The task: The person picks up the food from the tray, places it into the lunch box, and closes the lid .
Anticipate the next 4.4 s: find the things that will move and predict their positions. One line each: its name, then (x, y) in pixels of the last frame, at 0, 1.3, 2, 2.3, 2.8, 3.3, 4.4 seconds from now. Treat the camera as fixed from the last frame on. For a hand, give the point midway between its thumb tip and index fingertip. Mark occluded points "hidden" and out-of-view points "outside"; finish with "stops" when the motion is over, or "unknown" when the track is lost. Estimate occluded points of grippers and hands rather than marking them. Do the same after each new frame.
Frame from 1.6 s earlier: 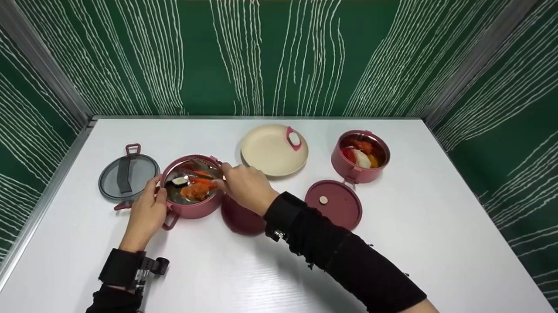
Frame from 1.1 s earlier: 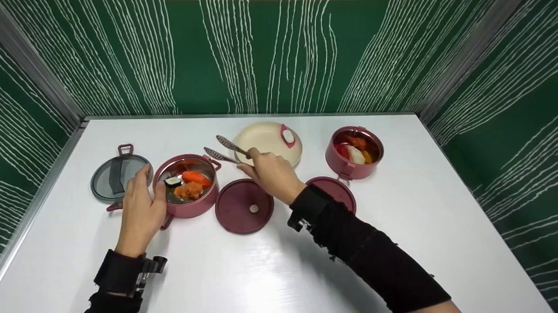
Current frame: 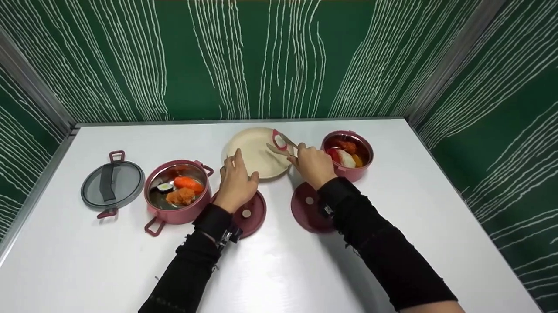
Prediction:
metal tongs: (286, 148) (278, 155) (276, 153) (276, 153) (280, 154) (277, 157) (265, 154)
pink and white dragon fruit slice: (279, 140) (264, 147) (263, 148) (265, 148) (268, 148) (264, 150) (247, 145)
left hand: (258, 159) (251, 162) (250, 162) (250, 162) (250, 162) (249, 161) (244, 160)
right hand: (307, 155) (300, 163) (299, 159) (301, 157) (303, 160) (300, 165) (286, 164)

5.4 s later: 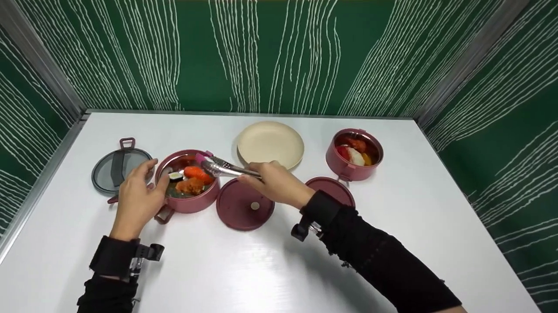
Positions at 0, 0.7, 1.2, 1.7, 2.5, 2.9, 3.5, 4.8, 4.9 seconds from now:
metal tongs: (228, 170) (199, 184) (196, 184) (205, 179) (257, 158) (292, 152) (360, 147) (405, 175) (404, 174)
pink and white dragon fruit slice: (203, 160) (177, 180) (177, 193) stops
right hand: (254, 179) (226, 190) (223, 192) (231, 186) (274, 170) (306, 166) (366, 160) (416, 186) (416, 186)

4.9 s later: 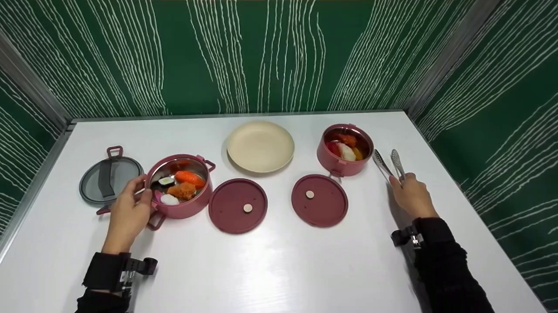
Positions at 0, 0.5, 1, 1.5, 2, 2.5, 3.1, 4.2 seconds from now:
right hand: (408, 178) (405, 186) (403, 187) (400, 172) (372, 183) (350, 191) (287, 194) (274, 193)

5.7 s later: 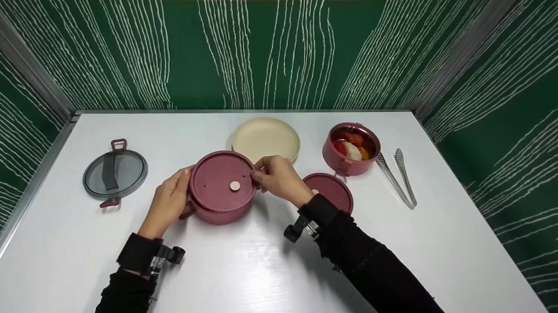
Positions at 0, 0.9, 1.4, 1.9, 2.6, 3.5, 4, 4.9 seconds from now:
left hand: (203, 166) (222, 186) (221, 186) (220, 187) (222, 179) (231, 181) stops
right hand: (263, 173) (259, 167) (257, 170) (256, 175) (248, 163) (237, 172) stops

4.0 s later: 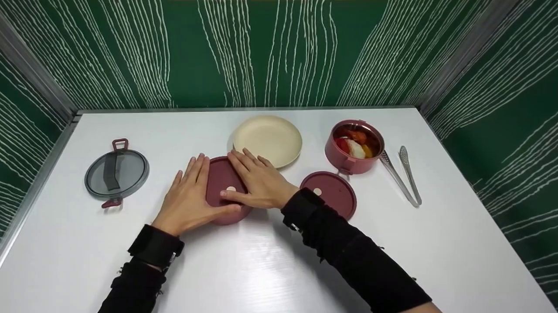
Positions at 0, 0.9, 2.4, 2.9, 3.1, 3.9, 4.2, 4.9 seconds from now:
left hand: (232, 180) (236, 181) (226, 185) (226, 187) (222, 186) (227, 175) (274, 186) (322, 207)
right hand: (237, 172) (234, 174) (239, 177) (239, 177) (236, 176) (280, 165) (330, 174) (364, 186)

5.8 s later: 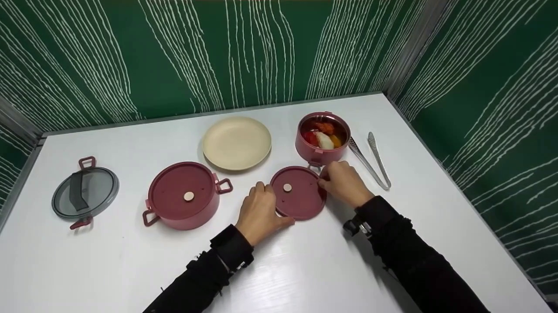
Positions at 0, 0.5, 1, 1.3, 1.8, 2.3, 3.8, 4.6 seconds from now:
maroon lunch box bowl with tabs: (323, 138) (323, 138) (323, 138) (323, 138) (325, 142) (324, 142) (304, 169) (299, 173)
maroon round lid with white valve: (298, 193) (301, 185) (316, 158) (326, 140) (327, 133) (325, 131) (305, 157) (300, 162)
left hand: (294, 206) (295, 200) (311, 169) (321, 149) (325, 139) (324, 139) (301, 165) (303, 156)
right hand: (331, 181) (338, 175) (351, 148) (360, 133) (362, 124) (359, 123) (338, 169) (333, 145)

